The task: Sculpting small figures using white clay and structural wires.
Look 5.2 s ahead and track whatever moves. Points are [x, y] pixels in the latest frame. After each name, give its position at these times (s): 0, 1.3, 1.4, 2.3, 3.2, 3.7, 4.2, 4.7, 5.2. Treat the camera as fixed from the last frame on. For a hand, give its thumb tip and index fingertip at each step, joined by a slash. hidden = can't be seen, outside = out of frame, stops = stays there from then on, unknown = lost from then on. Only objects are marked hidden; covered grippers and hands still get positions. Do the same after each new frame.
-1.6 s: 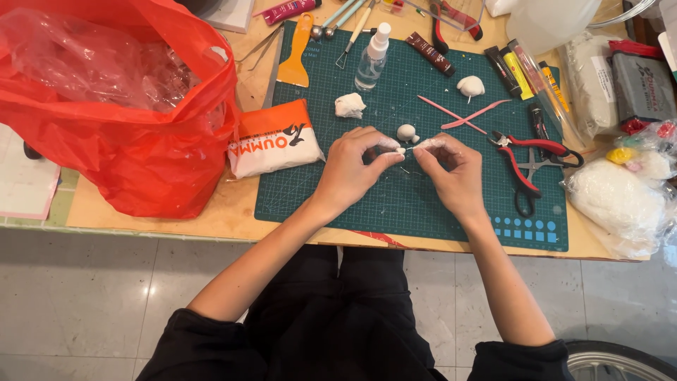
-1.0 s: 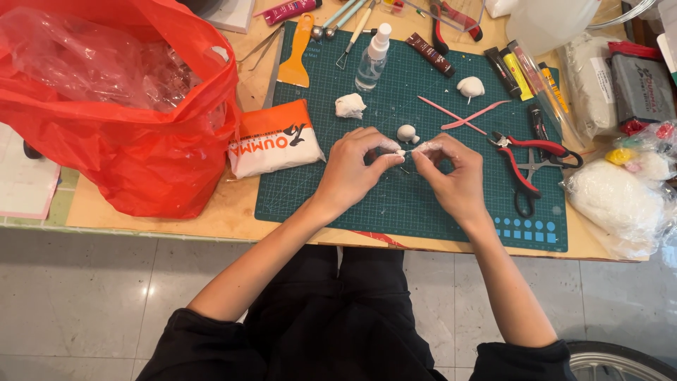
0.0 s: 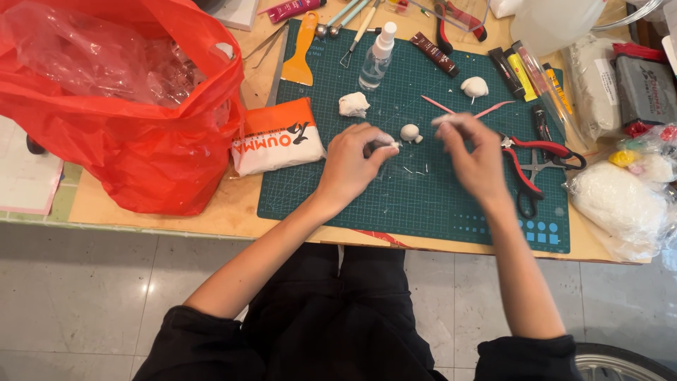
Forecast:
round white clay figure body: [409, 132] [408, 130] [408, 130] [408, 132] [407, 134] [406, 134] [405, 134] [407, 133] [434, 106]
tiny white clay limb on wire: [396, 145] [394, 134] [394, 134] [396, 136] [394, 136] [394, 137] [394, 137] [394, 137] [421, 105]
left hand: [396, 150]/[390, 144] [395, 139]/[386, 134] [395, 139]/[386, 135] [397, 139]/[390, 136] [389, 141]/[389, 132] [392, 143]/[391, 133] [391, 138]/[391, 136] [390, 138]/[390, 134] [388, 109]/[392, 97]
right hand: [439, 134]/[435, 126] [411, 146]/[415, 124] [411, 145]/[415, 125] [411, 147]/[415, 127] [421, 149]/[419, 133] [421, 149]/[419, 133] [412, 144]/[408, 121] [413, 146]/[410, 121] [436, 119]/[429, 103]

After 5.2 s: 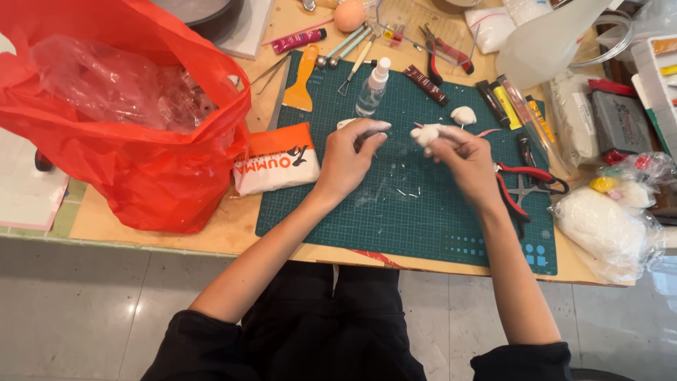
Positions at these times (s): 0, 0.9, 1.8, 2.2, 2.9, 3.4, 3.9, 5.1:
round white clay figure body: [427, 134] [404, 144] stops
tiny white clay limb on wire: [415, 133] [392, 146] stops
rough lump of white clay: [345, 125] [345, 125] [345, 125] [345, 125] [358, 131] [422, 156] [425, 163] [424, 180]
left hand: [383, 137]/[388, 126] [393, 132]/[398, 123] [392, 134]/[393, 127] [391, 155]/[387, 153] [358, 146]/[357, 131] [416, 149]/[422, 140] [413, 165]/[427, 145] [419, 170]/[413, 165]
right hand: [429, 146]/[423, 131] [410, 155]/[408, 135] [416, 163]/[417, 149] [414, 163]/[417, 150] [437, 145]/[431, 143] [437, 156]/[409, 169] [433, 151]/[419, 177] [429, 165]/[415, 189]

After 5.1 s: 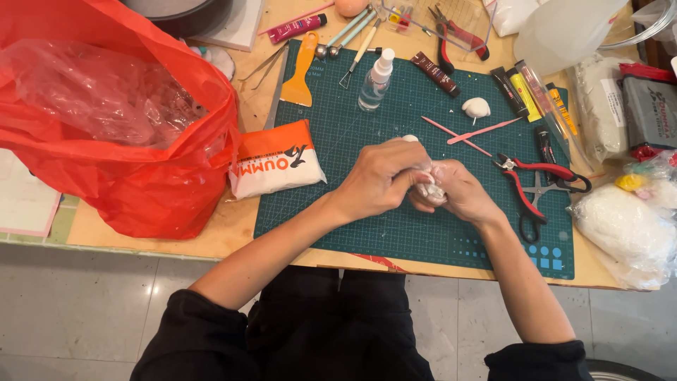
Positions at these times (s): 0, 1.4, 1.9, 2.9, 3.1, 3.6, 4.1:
rough lump of white clay: [429, 186] [331, 170] [335, 161] stops
small pinch of white clay: hidden [380, 112] [409, 153] [406, 154] [413, 152] [393, 139] [405, 133]
left hand: [425, 174]/[419, 169] [383, 120]/[381, 114] [412, 153]/[415, 151] [409, 152]/[405, 149] [413, 150]/[412, 143] [390, 132]/[388, 130] [338, 150]/[341, 141]
right hand: [437, 166]/[422, 190] [334, 183]/[350, 150] [445, 187]/[444, 179] [408, 167]/[420, 160] [410, 165]/[415, 151] [402, 136]/[387, 146] [415, 128]/[396, 116]

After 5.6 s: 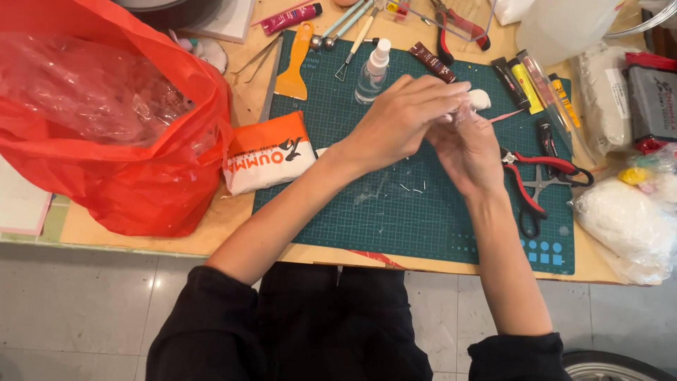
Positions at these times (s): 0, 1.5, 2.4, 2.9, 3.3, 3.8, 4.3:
left hand: [440, 116]/[463, 95] [452, 131]/[452, 112] [492, 248]/[523, 191] [490, 213]/[509, 149] [497, 206]/[517, 148] [485, 189]/[500, 139] [495, 216]/[509, 169]
right hand: [468, 107]/[441, 105] [477, 111]/[445, 118] [586, 118]/[501, 57] [551, 109]/[459, 66] [542, 107]/[456, 67] [581, 105]/[497, 50] [614, 121]/[546, 49]

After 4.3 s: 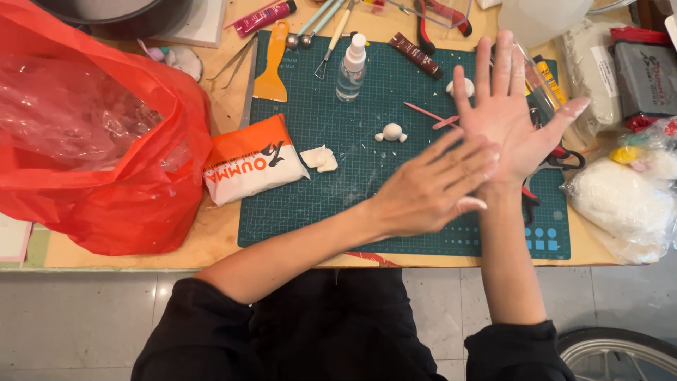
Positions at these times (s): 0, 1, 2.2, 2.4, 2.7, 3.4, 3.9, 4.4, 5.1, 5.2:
left hand: [482, 208]/[492, 160] [479, 173]/[493, 133] [471, 164]/[481, 131] [468, 177]/[482, 141] [466, 170]/[485, 138] [465, 170]/[486, 142] [475, 157]/[494, 130] [463, 168]/[484, 143] [469, 174]/[489, 147] [465, 169]/[489, 142]
right hand: [594, 102]/[519, 35] [570, 104]/[486, 43] [590, 109]/[517, 44] [592, 105]/[517, 45] [596, 108]/[519, 46] [606, 108]/[536, 42] [567, 109]/[495, 48] [596, 101]/[523, 39] [587, 103]/[517, 39] [583, 98]/[502, 40]

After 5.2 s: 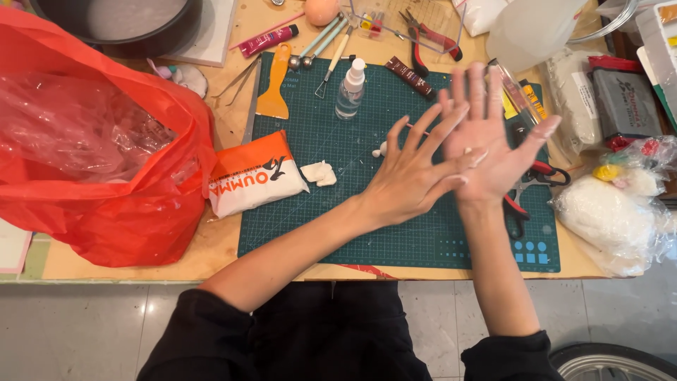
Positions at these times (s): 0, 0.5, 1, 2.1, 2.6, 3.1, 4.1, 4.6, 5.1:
small pinch of white clay: [470, 152] [469, 151] [468, 158] [408, 130] [404, 137] [400, 145] [389, 158] stops
left hand: [460, 183]/[482, 158] [463, 176]/[485, 149] [456, 177]/[476, 153] [399, 128]/[400, 125] [401, 135]/[402, 131] [393, 138]/[395, 133] [382, 149]/[385, 143] [383, 150]/[382, 145] [388, 146]/[384, 144]
right hand: [568, 118]/[492, 64] [560, 119]/[486, 64] [555, 117]/[481, 63] [410, 135]/[401, 130] [407, 141]/[392, 135] [407, 150]/[391, 150] [392, 166]/[394, 157] stops

